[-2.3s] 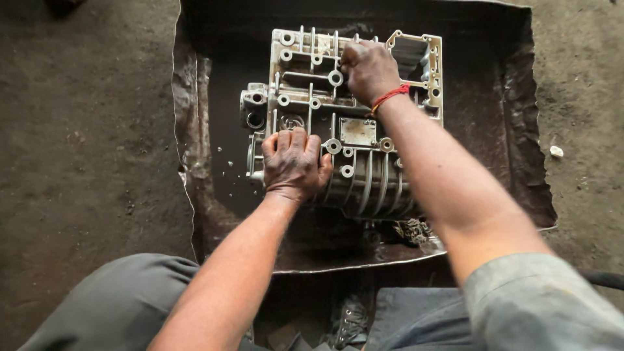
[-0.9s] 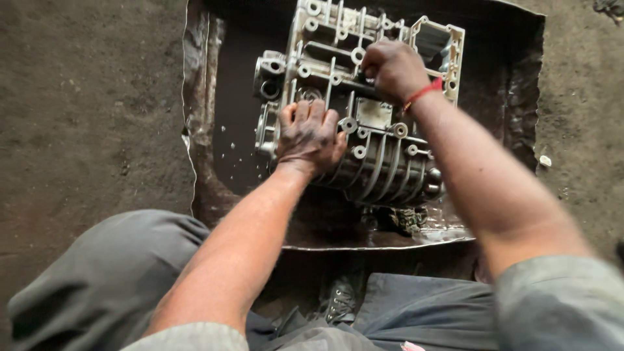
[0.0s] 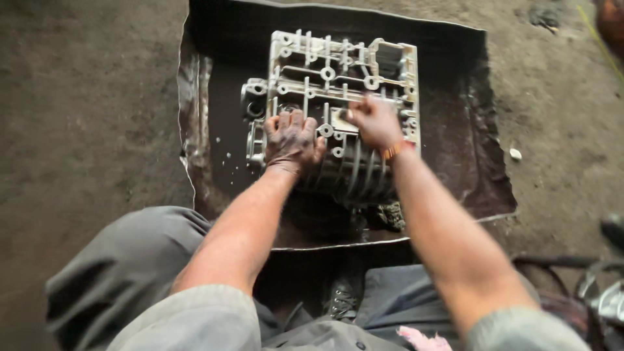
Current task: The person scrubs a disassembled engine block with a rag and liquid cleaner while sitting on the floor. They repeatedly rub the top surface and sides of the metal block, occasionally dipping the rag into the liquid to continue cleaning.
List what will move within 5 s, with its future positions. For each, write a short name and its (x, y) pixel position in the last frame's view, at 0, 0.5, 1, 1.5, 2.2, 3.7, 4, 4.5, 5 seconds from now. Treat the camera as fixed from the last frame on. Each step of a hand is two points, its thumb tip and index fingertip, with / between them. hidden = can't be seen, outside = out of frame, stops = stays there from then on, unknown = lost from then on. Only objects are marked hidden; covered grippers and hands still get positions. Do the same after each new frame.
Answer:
small black scrubbing brush: (345, 115) (366, 145) (316, 114) (339, 75) hidden (353, 89) (343, 86) (353, 107) (365, 131)
left hand: (322, 138)/(311, 126) (369, 153)/(357, 149) (318, 119)/(308, 129) (341, 82)/(339, 76) (339, 76)/(339, 73) (359, 90)/(357, 85) (338, 83)/(337, 86) (340, 83)/(338, 86) (369, 135)/(365, 130)
right hand: (351, 115)/(355, 112) (369, 155)/(377, 138) (375, 121)/(392, 101) (376, 138)/(402, 118) (375, 134)/(404, 111) (375, 134)/(402, 112) (376, 134)/(403, 112) (378, 133)/(404, 112) (381, 137)/(408, 114)

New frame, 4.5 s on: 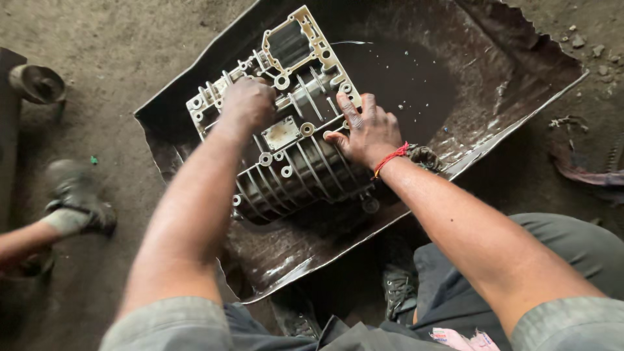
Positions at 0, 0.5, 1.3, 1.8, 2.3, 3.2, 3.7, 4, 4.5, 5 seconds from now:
dark grey-green rag: (423, 158) (423, 158) (423, 158) (423, 158) (398, 103) (370, 67) (357, 16) (399, 117) (381, 74) (387, 92)
small black scrubbing brush: (291, 123) (310, 152) (345, 121) (400, 134) (439, 144) stops
left hand: (265, 107)/(268, 108) (313, 149)/(308, 145) (304, 199)/(289, 172) (198, 203)/(178, 188) (278, 168)/(246, 149) (269, 174)/(246, 157) stops
right hand: (326, 136)/(339, 91) (331, 138)/(344, 90) (349, 118)/(353, 111) (433, 146)/(441, 129) (402, 73)/(410, 76) (384, 104)/(388, 96) (376, 10)/(372, 5) (419, 141)/(417, 143) (390, 45)/(394, 37) (409, 124)/(407, 124)

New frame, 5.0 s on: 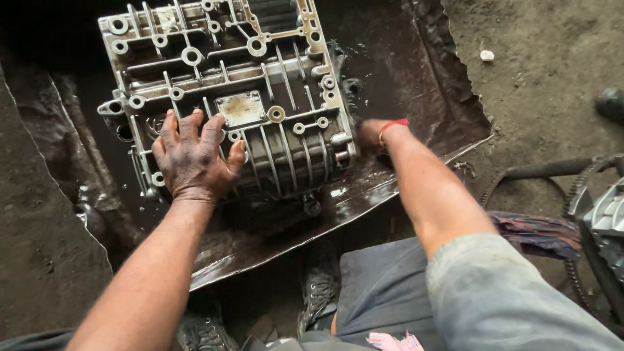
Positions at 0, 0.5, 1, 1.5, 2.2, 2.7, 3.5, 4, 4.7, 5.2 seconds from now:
dark grey-green rag: (351, 102) (348, 102) (374, 115) (170, 139) (71, 174) (192, 101) (292, 112) (317, 208) (307, 192) (346, 125)
left hand: (241, 144)/(220, 118) (243, 145)/(222, 118) (240, 148)/(216, 120) (141, 37)/(182, 17) (94, 63)/(72, 39) (238, 145)/(213, 104) (250, 178)/(209, 106) (244, 182)/(220, 109) stops
right hand: (362, 137)/(360, 136) (342, 113)/(345, 89) (387, 97)/(383, 78) (238, 52)/(197, 48) (69, 154)/(58, 118) (241, 73)/(234, 56) (288, 105)/(291, 74) (329, 186)/(316, 162) (320, 186)/(302, 165) (337, 112)/(350, 80)

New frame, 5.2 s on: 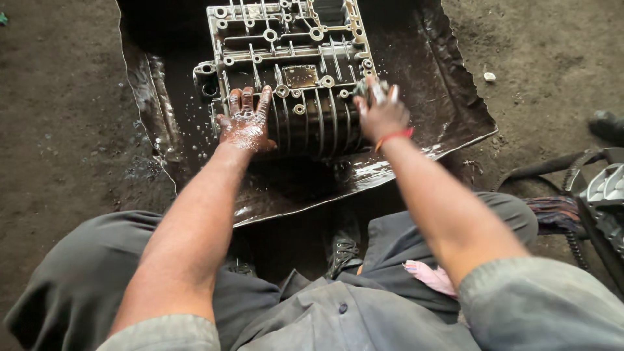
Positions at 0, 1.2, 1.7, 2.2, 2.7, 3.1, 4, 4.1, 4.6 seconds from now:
dark grey-green rag: (369, 90) (366, 41) (364, 57) outside (300, 20) (277, 80) (281, 72) (278, 70) (395, 83)
left hand: (277, 149)/(266, 87) (276, 102)/(255, 101) (273, 103)/(253, 96) (272, 95)/(251, 89) (271, 108)/(251, 98) (261, 109)/(248, 100) (255, 114)/(248, 101) (254, 116)/(246, 102) (260, 119)/(251, 101)
right hand: (358, 98)/(369, 73) (358, 37)/(366, 30) (362, 53)/(376, 42) outside (290, 36)/(293, 21) (263, 88)/(269, 72) (256, 63)/(271, 18) (253, 63)/(265, 23) (385, 90)/(394, 73)

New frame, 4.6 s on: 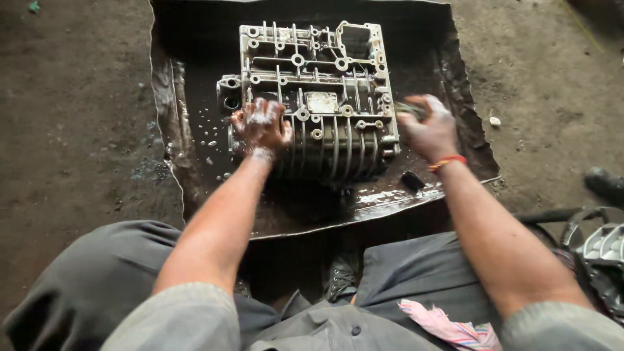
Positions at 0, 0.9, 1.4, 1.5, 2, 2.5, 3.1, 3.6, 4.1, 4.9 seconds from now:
dark grey-green rag: (410, 110) (415, 99) (357, 67) (346, 70) (366, 92) (355, 86) (357, 88) (357, 82) (371, 63) (355, 95)
left hand: (282, 124)/(277, 106) (280, 113)/(259, 90) (301, 120)/(290, 104) (301, 119)/(290, 104) (300, 119)/(291, 108) (296, 117)/(288, 107) stops
right hand: (401, 115)/(411, 101) (401, 99)/(421, 90) (348, 52)/(360, 39) (346, 53)/(354, 43) (361, 93)/(373, 86) (351, 91)/(362, 87) (349, 88)/(360, 89) (348, 81)/(358, 82) (366, 58)/(375, 51) (353, 114)/(358, 81)

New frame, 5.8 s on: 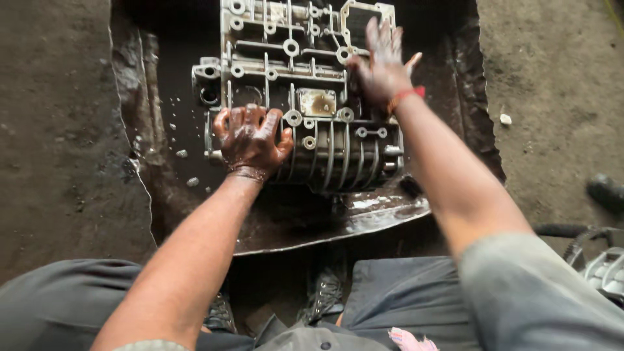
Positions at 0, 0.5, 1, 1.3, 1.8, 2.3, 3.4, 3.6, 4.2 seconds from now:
dark grey-green rag: (361, 78) (348, 95) (350, 99) (345, 131) (308, 164) (296, 215) (299, 199) (294, 200) (296, 170)
left hand: (288, 131)/(277, 119) (289, 133)/(278, 118) (286, 133)/(276, 121) (309, 125)/(291, 108) (288, 136)/(328, 137) (327, 206)/(328, 165) (293, 215)/(300, 202) (290, 218)/(289, 205) (286, 182)/(285, 164)
right hand: (349, 59)/(374, 21) (339, 99)/(353, 59) (334, 110)/(343, 81) (342, 141)/(343, 121) (298, 169)/(297, 144) (289, 212)/(293, 167) (295, 205)/(281, 184) (289, 195)/(292, 181) (302, 186)/(302, 170)

